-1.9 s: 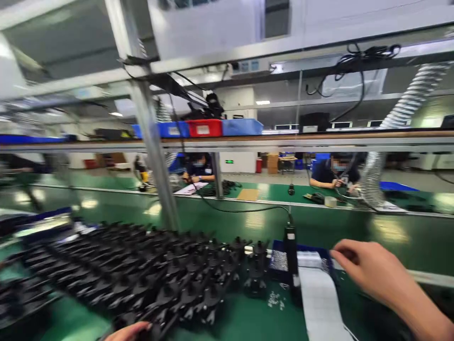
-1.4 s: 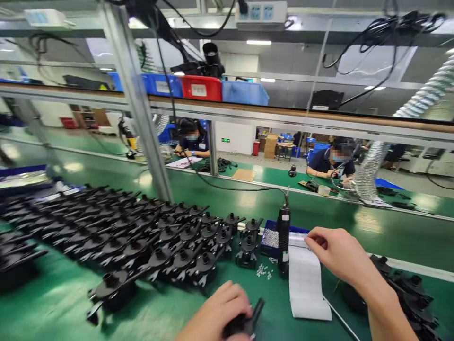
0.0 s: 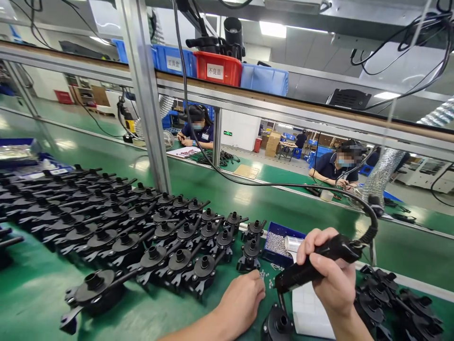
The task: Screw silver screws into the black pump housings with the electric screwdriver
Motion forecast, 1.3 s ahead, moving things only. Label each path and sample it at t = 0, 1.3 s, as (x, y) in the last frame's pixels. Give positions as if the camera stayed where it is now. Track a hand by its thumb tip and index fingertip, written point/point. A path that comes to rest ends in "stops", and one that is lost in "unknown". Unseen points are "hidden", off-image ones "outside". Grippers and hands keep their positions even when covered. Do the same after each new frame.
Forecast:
black electric screwdriver: (319, 262) (311, 273)
left hand: (258, 292)/(259, 301) (273, 313)/(266, 320)
right hand: (311, 251)/(316, 247) (300, 257)/(305, 254)

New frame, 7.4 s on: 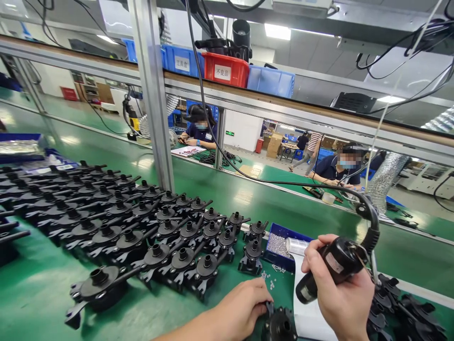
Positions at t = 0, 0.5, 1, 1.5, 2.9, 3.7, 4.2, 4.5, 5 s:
black pump housing: (279, 328) (274, 330) (274, 330) (274, 330) (282, 337) (281, 339) (282, 339) outside (278, 332)
black electric screwdriver: (329, 269) (320, 283) (310, 277) (310, 287) (298, 283) (302, 286) (300, 284) (297, 286) (316, 284)
left hand: (264, 313)/(276, 320) (255, 295)/(257, 304) unknown
right hand: (310, 245)/(319, 245) (308, 258)/(311, 252) (295, 268)/(292, 255) (295, 270)/(293, 259) (301, 278)/(287, 257) (313, 286)/(294, 261) (297, 276)/(289, 260) (279, 266)/(282, 259) (301, 268)/(307, 263)

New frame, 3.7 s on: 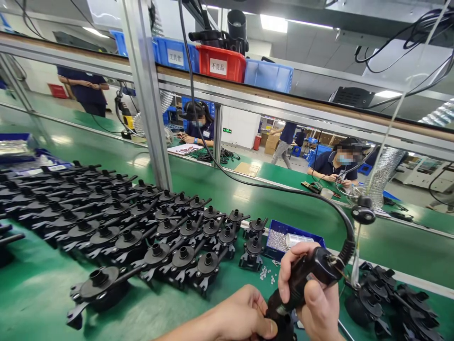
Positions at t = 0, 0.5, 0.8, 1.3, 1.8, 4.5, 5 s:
black pump housing: (283, 331) (284, 331) (283, 333) (279, 324) (281, 320) hidden (285, 326)
black electric screwdriver: (304, 281) (301, 279) (298, 281) (317, 279) (313, 271) (332, 276) (311, 270)
left hand: (282, 340)/(264, 320) outside/(265, 328) (283, 339)/(267, 319) (280, 338)/(264, 306) (264, 290)/(270, 272) unknown
right hand: (315, 281)/(295, 257) (298, 272)/(289, 256) (280, 262)/(283, 255) (302, 263)/(307, 259) (296, 250)/(300, 248) (313, 269)/(311, 253) (300, 262)/(303, 255)

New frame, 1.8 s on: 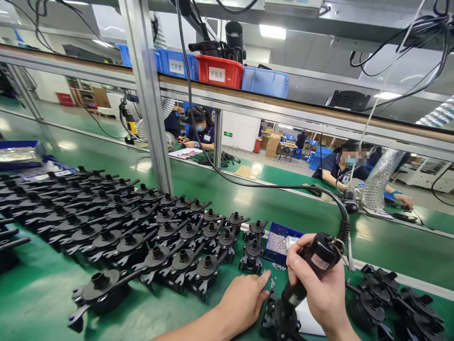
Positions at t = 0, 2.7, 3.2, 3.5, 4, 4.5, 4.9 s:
black electric screwdriver: (309, 272) (329, 277) (308, 272) (307, 271) (306, 268) (318, 273) (317, 275)
right hand: (293, 252)/(297, 250) (308, 269)/(308, 254) (297, 263)/(300, 256) (293, 262)/(296, 257) (289, 251)/(292, 252) (296, 253)/(301, 254) (300, 254)/(302, 254)

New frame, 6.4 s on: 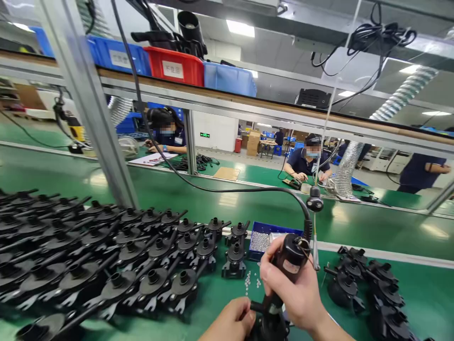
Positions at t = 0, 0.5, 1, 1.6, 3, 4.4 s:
black electric screwdriver: (284, 275) (282, 272) (281, 272) (281, 273) (287, 273) (289, 285)
left hand: (265, 314)/(250, 324) (259, 327)/(250, 333) (262, 333)/(247, 329) (274, 335)/(256, 322) (277, 331)/(258, 321) (274, 337)/(262, 323)
right hand: (264, 263)/(267, 260) (263, 261)/(268, 259) (262, 261)/(267, 260) (263, 267)/(268, 260) (271, 293)/(272, 272) (312, 275)/(273, 254)

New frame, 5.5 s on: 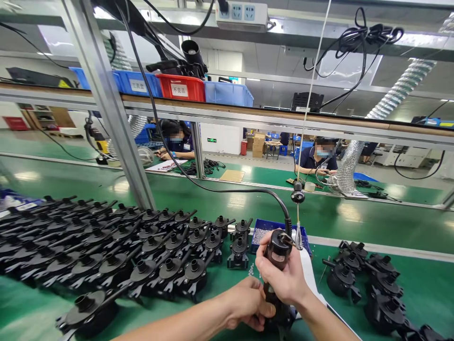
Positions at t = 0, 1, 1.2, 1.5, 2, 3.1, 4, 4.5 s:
black pump housing: (280, 316) (280, 314) (279, 315) (279, 315) (278, 313) (259, 298) (268, 312) hidden
black electric screwdriver: (276, 265) (278, 258) (276, 259) (275, 260) (279, 258) (310, 240) (276, 265) (274, 269)
left hand: (279, 317)/(266, 300) (282, 318)/(266, 300) (282, 318)/(266, 300) (282, 320)/(269, 300) (278, 321)/(270, 292) (269, 323)/(256, 290) (276, 340)/(279, 299) unknown
right hand: (256, 256)/(260, 247) (261, 254)/(264, 241) (258, 257)/(262, 244) (257, 259)/(261, 244) (263, 262)/(264, 245) (319, 224)/(315, 218) (260, 262)/(267, 256) (251, 262)/(263, 256)

